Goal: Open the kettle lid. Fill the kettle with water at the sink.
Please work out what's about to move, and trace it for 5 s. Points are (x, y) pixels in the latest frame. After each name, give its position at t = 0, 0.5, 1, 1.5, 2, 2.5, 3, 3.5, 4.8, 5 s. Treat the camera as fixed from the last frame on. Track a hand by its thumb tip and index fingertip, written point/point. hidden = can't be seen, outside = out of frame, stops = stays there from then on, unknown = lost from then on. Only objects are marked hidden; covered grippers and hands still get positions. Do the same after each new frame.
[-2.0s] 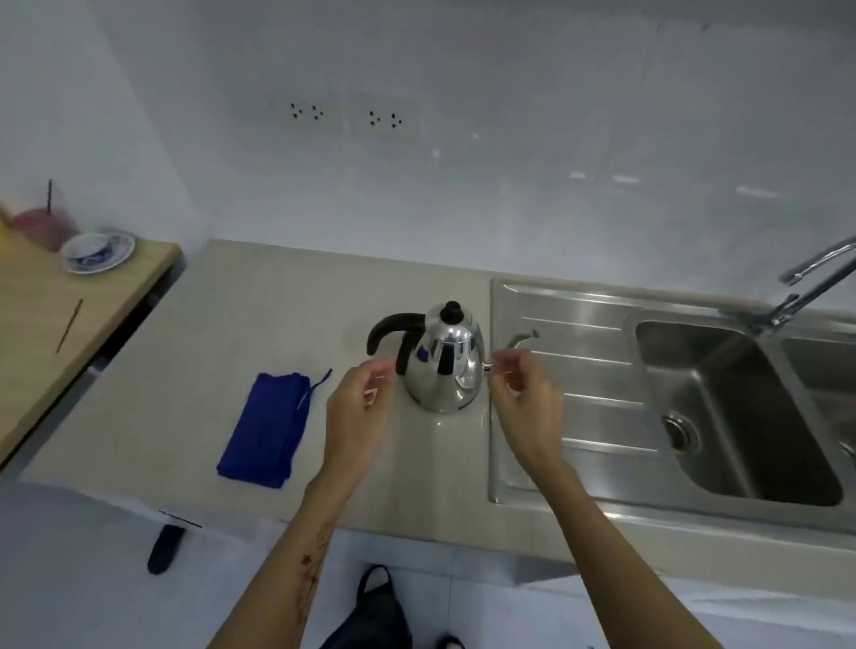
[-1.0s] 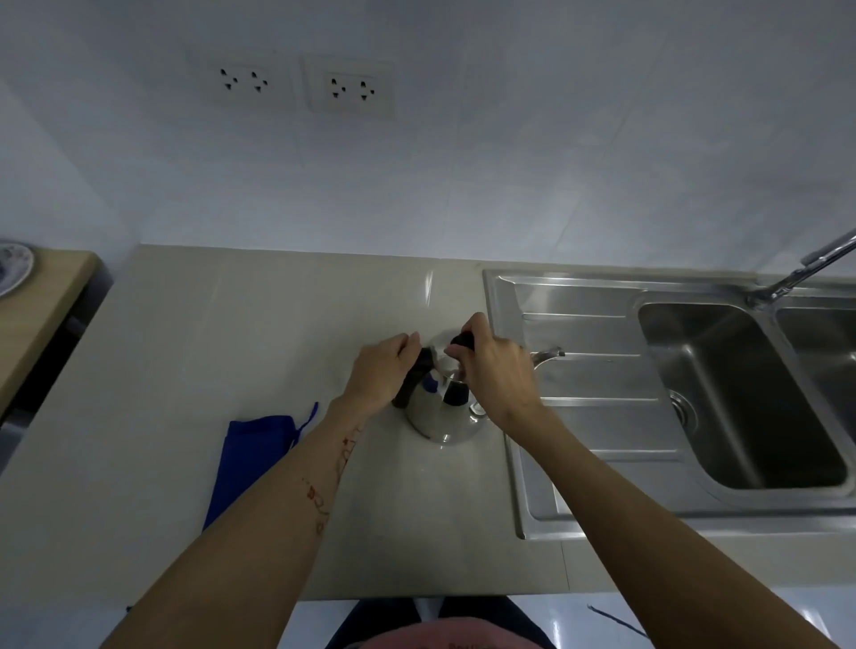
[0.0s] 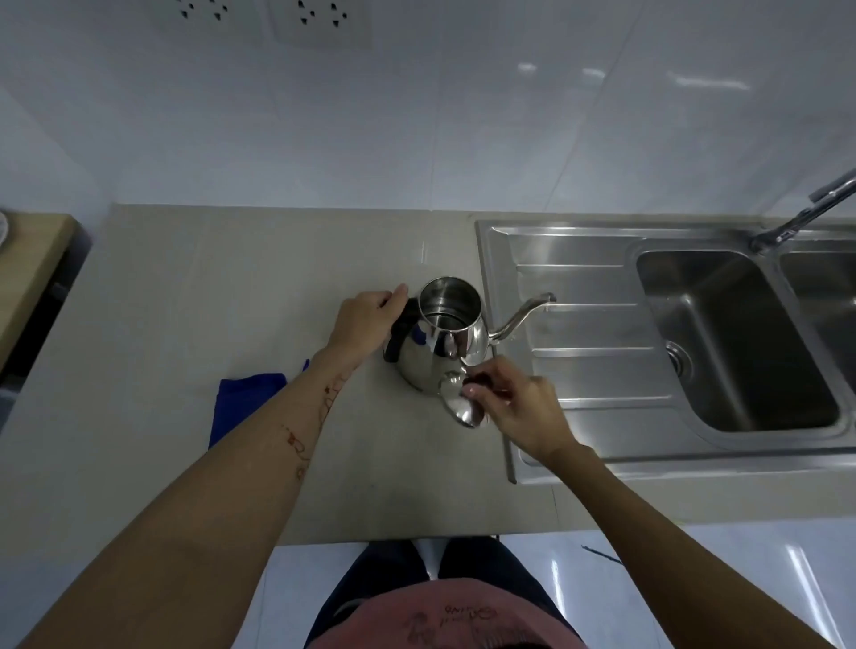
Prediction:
steel gooseneck kettle: (439, 348) (442, 345) (498, 309) (748, 278) (785, 270) (787, 255) (808, 249) (808, 244) (765, 263) (765, 264)
steel kettle lid with black knob: (464, 397) (449, 431) (451, 419) stops
left hand: (401, 285)/(389, 327) (408, 286)/(397, 329) (462, 248)/(455, 302) (746, 210)/(724, 262) (794, 202)/(770, 248) (790, 191)/(766, 239) (806, 187)/(795, 234) (805, 185)/(795, 230) (761, 201)/(745, 240) (754, 204)/(748, 240)
right hand: (468, 386)/(475, 377) (446, 438)/(452, 407) (591, 366)/(587, 372) outside/(850, 287) outside (826, 242)/(818, 200) (816, 245)/(814, 199) (789, 234)/(783, 192) (829, 249)/(803, 245) (836, 248)/(809, 241)

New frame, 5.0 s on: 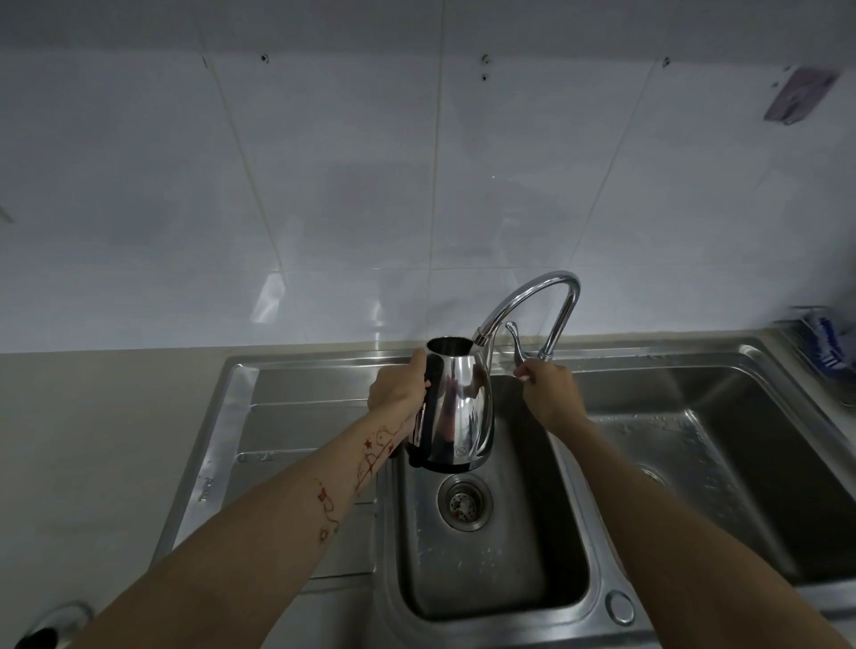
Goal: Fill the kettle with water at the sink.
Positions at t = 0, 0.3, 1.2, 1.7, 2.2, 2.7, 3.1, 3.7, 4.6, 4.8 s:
left hand: (418, 346)/(424, 383) (420, 347)/(425, 383) (428, 348)/(431, 379) (420, 353)/(424, 389) (421, 357)/(422, 393) (427, 350)/(429, 384) (430, 347)/(432, 383) (428, 347)/(428, 388) (411, 353)/(410, 392) (407, 354)/(404, 396)
right hand: (535, 384)/(515, 376) (535, 376)/(516, 368) (534, 370)/(518, 366) (533, 372)/(517, 368) (530, 373)/(513, 368) (535, 366)/(525, 358) (531, 353)/(527, 333) (527, 344)/(510, 319) (531, 357)/(526, 331) (527, 359)/(530, 338)

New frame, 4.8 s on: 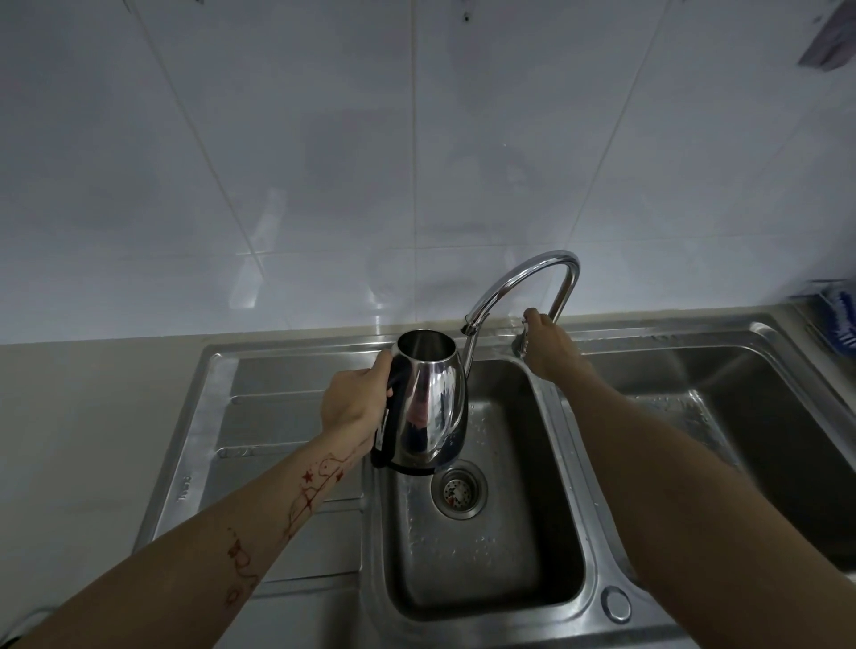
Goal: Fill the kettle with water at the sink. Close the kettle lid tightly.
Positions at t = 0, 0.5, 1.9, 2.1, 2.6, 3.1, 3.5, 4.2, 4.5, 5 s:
steel gooseneck kettle: (423, 405) (413, 419) (17, 549) (18, 552) (5, 554) (11, 551) outside outside outside (10, 562)
steel kettle lid with black knob: (27, 628) (27, 628) (27, 628) (27, 628) outside outside outside outside outside outside
left hand: (387, 346)/(384, 392) (375, 360)/(371, 408) outside outside outside outside outside outside outside outside
right hand: (522, 345)/(526, 322) (529, 363)/(525, 331) outside outside outside outside outside outside outside outside

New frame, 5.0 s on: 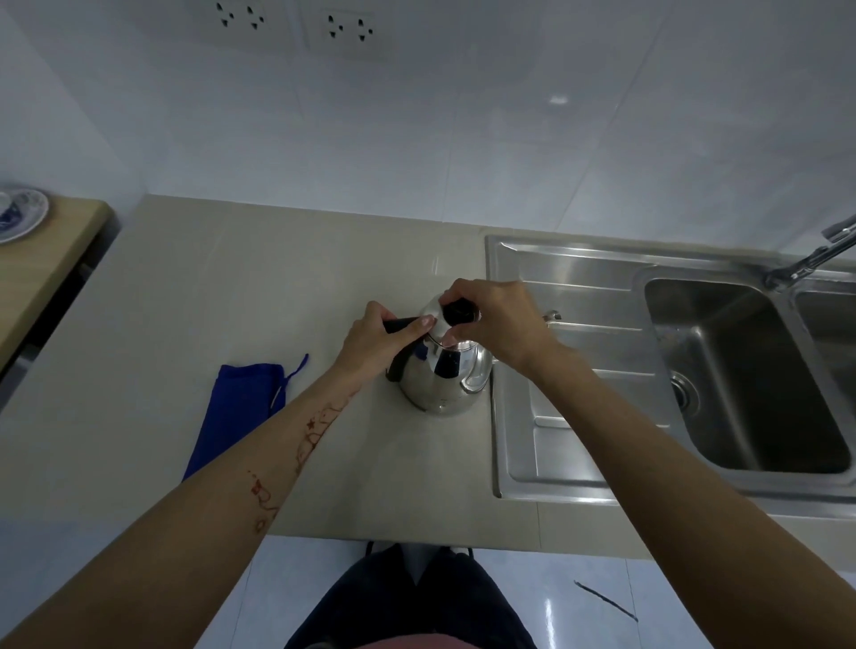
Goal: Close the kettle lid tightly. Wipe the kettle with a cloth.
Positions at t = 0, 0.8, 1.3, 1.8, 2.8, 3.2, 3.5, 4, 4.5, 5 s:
steel gooseneck kettle: (444, 368) (445, 369) (451, 354) (451, 354) (439, 365) (439, 366) (440, 348) (448, 329) (452, 285) (441, 307)
steel kettle lid with black knob: (455, 317) (455, 321) (449, 319) (449, 319) (449, 319) (452, 310) (453, 286) (458, 232) (452, 186) (458, 185)
blue cloth: (238, 412) (238, 412) (234, 431) (245, 422) (482, 343) (481, 328) (474, 309) (467, 302) (453, 381) (452, 274)
left hand: (429, 316)/(397, 327) (429, 314)/(400, 324) (239, 394)/(229, 390) (230, 415)/(227, 418) (400, 308)/(392, 338) (401, 308)/(399, 343) (393, 293)/(397, 322) (389, 256)/(385, 280) (379, 218)/(371, 248) (387, 218)/(376, 239)
right hand: (445, 340)/(446, 305) (443, 343)/(446, 303) (319, 357)/(302, 340) (253, 418)/(281, 400) (458, 363)/(475, 357) (455, 342)/(470, 308) (434, 312)/(451, 273) (415, 321)/(415, 279) (455, 390)/(425, 385) (432, 287)/(439, 232)

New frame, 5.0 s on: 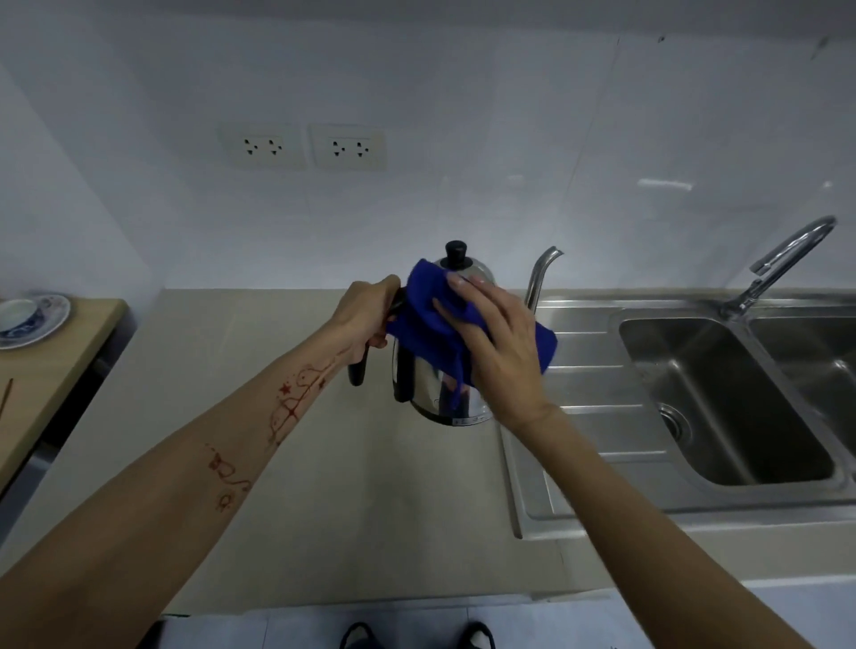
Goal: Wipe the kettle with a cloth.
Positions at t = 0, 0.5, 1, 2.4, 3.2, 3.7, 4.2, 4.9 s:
steel gooseneck kettle: (448, 359) (440, 350) (437, 360) (429, 365) (428, 377) (419, 379) (415, 392) (411, 391)
steel kettle lid with black knob: (456, 260) (450, 247) (445, 261) (428, 284) (413, 296) (408, 301) (400, 314) (396, 323)
blue cloth: (457, 328) (456, 317) (450, 333) (494, 420) (515, 297) (504, 321) (489, 370) (475, 409)
left hand: (398, 290)/(393, 306) (387, 286)/(385, 305) (381, 287)/(374, 304) (367, 309)/(361, 339) (358, 330)/(354, 355) (351, 332)/(348, 360) (343, 347)/(341, 374) (341, 352)/(345, 378)
right hand: (442, 341)/(445, 295) (435, 323)/(453, 281) (413, 356)/(420, 309) (491, 390)/(488, 382) (526, 265)/(526, 263) (490, 295)/(505, 293) (469, 346)/(482, 343) (474, 354)/(468, 382)

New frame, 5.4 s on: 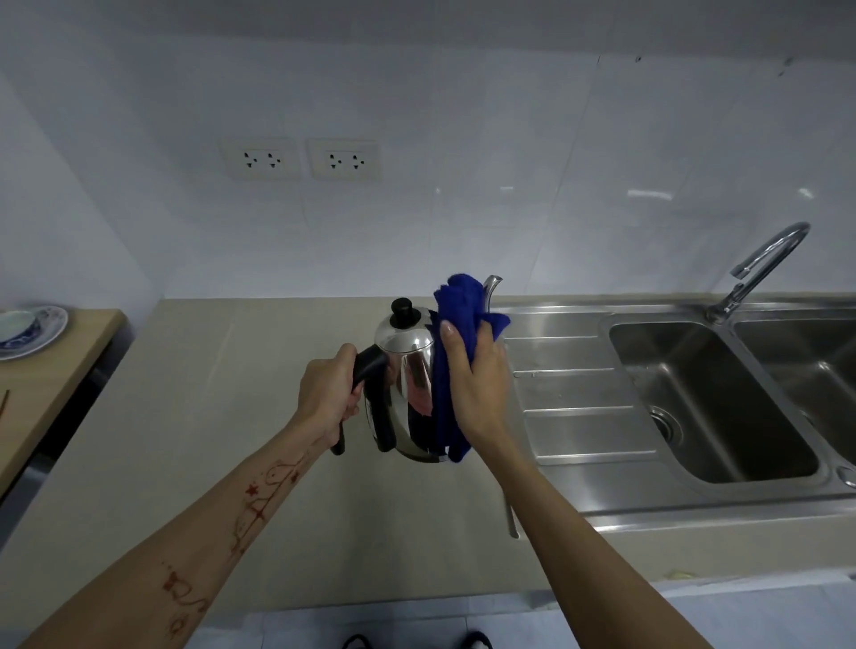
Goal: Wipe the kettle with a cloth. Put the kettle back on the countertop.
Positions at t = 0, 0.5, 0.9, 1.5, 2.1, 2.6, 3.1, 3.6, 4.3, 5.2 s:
steel gooseneck kettle: (415, 392) (429, 407) (430, 419) (443, 435) (423, 438) (431, 421) (398, 423) (375, 417) (385, 426) (339, 354)
steel kettle lid with black knob: (405, 325) (422, 343) (426, 352) (454, 387) (421, 345) (424, 355) (390, 350) (371, 362) (387, 380) (340, 311)
blue cloth: (460, 348) (466, 361) (466, 360) (429, 358) (450, 387) (463, 338) (432, 381) (476, 451) (461, 477) (422, 448)
left hand: (355, 358)/(361, 384) (360, 360)/(368, 387) (365, 367)/(371, 396) (385, 374)/(388, 414) (361, 386)/(370, 412) (364, 380)/(376, 405) (335, 387)/(349, 408) (312, 390)/(322, 413) (326, 393)/(330, 418) (293, 323)/(297, 343)
right hand: (449, 321)/(448, 339) (455, 302)/(451, 339) (436, 305)/(443, 338) (390, 353)/(417, 365) (433, 426)/(420, 396) (464, 351)/(461, 345) (430, 413)/(425, 372) (476, 431)/(480, 425) (428, 472)/(454, 442) (321, 363)/(366, 303)

